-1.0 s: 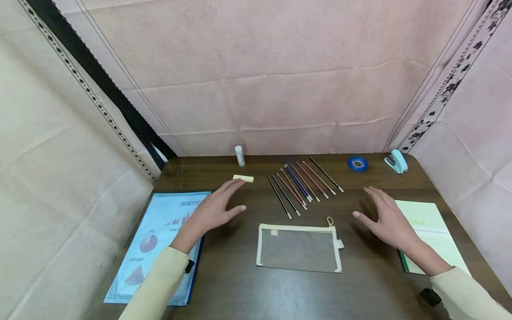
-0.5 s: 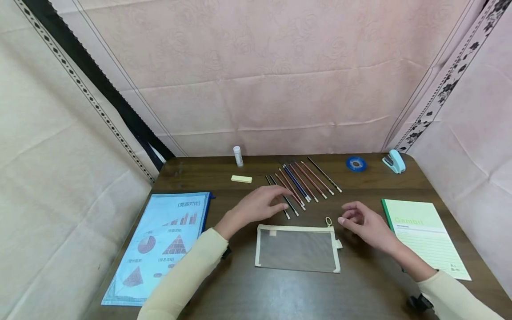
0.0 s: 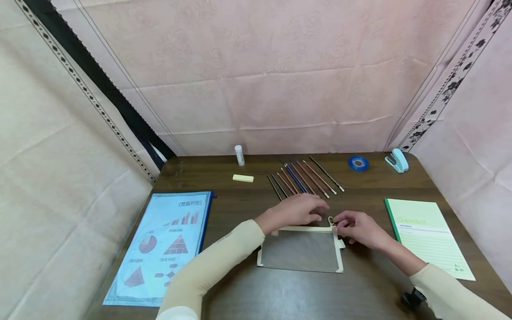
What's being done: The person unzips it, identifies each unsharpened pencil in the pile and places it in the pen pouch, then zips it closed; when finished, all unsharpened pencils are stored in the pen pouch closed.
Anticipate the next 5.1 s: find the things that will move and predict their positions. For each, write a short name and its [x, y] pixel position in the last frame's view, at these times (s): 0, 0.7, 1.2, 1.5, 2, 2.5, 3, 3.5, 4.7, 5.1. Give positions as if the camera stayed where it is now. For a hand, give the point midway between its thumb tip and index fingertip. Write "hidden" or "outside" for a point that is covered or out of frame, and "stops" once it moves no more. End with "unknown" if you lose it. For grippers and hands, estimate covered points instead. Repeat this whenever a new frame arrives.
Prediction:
mesh zipper pen pouch: [300, 249] [300, 250] [301, 250] [301, 250] [301, 250] [303, 248] [300, 244] [295, 238] [306, 221] [305, 219]
left hand: [323, 214] [331, 220] [333, 219] [331, 220] [330, 222] [332, 222] [325, 222] [317, 222] [266, 211] [255, 207]
right hand: [333, 225] [332, 227] [333, 229] [334, 229] [334, 230] [334, 227] [333, 223] [328, 222] [346, 213] [349, 213]

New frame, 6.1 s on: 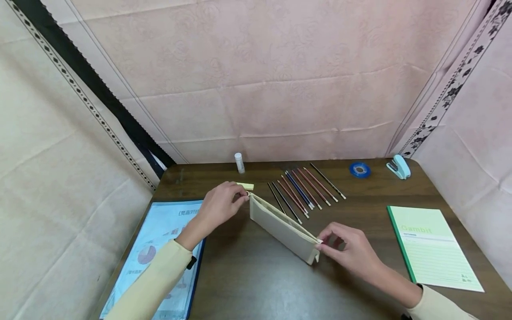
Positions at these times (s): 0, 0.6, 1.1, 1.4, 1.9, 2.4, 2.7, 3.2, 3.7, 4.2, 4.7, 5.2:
mesh zipper pen pouch: [284, 229] [272, 231] [260, 243] [256, 244] [257, 241] [258, 240] [259, 239] [258, 238] stops
black unsharpened pencil: [279, 204] [279, 204] [279, 204] [279, 204] [279, 204] [279, 204] [279, 204] [280, 206] [280, 207] [280, 207] [277, 207] [269, 211]
left hand: [245, 199] [253, 211] [264, 229] [264, 232] [265, 230] [265, 229] [266, 229] [264, 228] stops
right hand: [316, 244] [295, 249] [285, 253] [284, 254] [285, 225] [280, 205] [277, 203] [276, 207] [277, 207] [278, 208] [276, 208] [268, 213]

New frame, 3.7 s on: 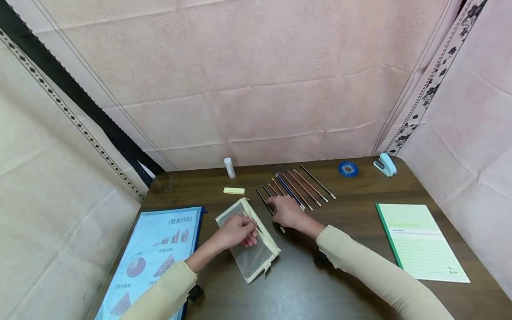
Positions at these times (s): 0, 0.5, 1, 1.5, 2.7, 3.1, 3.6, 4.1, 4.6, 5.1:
black unsharpened pencil: [270, 210] [270, 210] [268, 210] [260, 215] hidden hidden hidden hidden hidden hidden
black unsharpened pencil: [267, 192] [267, 192] [267, 192] [267, 192] [267, 192] [267, 192] [280, 208] [280, 209] stops
right hand: [268, 210] [269, 211] [267, 211] [259, 216] [266, 207] [271, 200] [272, 205] [273, 207] stops

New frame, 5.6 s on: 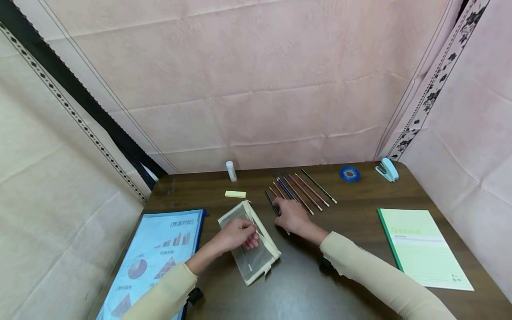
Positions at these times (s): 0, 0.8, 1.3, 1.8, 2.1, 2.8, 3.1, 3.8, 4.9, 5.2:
black unsharpened pencil: [277, 212] [263, 214] [259, 223] [259, 226] [260, 229] hidden hidden hidden hidden hidden
right hand: [274, 212] [261, 216] [257, 226] [258, 228] [259, 227] [271, 209] [280, 197] [292, 185] [291, 191] [292, 192]

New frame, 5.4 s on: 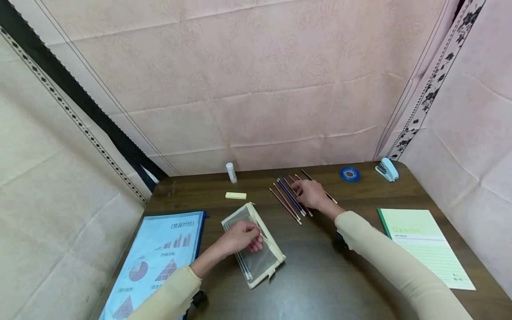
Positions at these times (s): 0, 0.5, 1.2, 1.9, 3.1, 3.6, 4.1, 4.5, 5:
red unsharpened pencil: [298, 196] [298, 198] [293, 195] [278, 209] [263, 228] hidden hidden hidden hidden
right hand: [292, 193] [292, 193] [290, 191] [274, 202] [262, 225] [267, 221] [277, 204] [290, 188] [300, 184]

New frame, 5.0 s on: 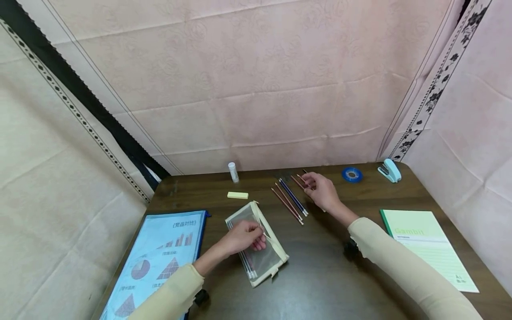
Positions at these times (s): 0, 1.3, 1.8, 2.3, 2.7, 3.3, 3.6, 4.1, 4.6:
red unsharpened pencil: [305, 190] [305, 195] [305, 196] [305, 197] [305, 195] [301, 210] [295, 218] [279, 221] [269, 228]
right hand: [302, 184] [299, 191] [299, 192] [299, 193] [298, 192] [292, 202] [286, 210] [274, 217] [268, 229]

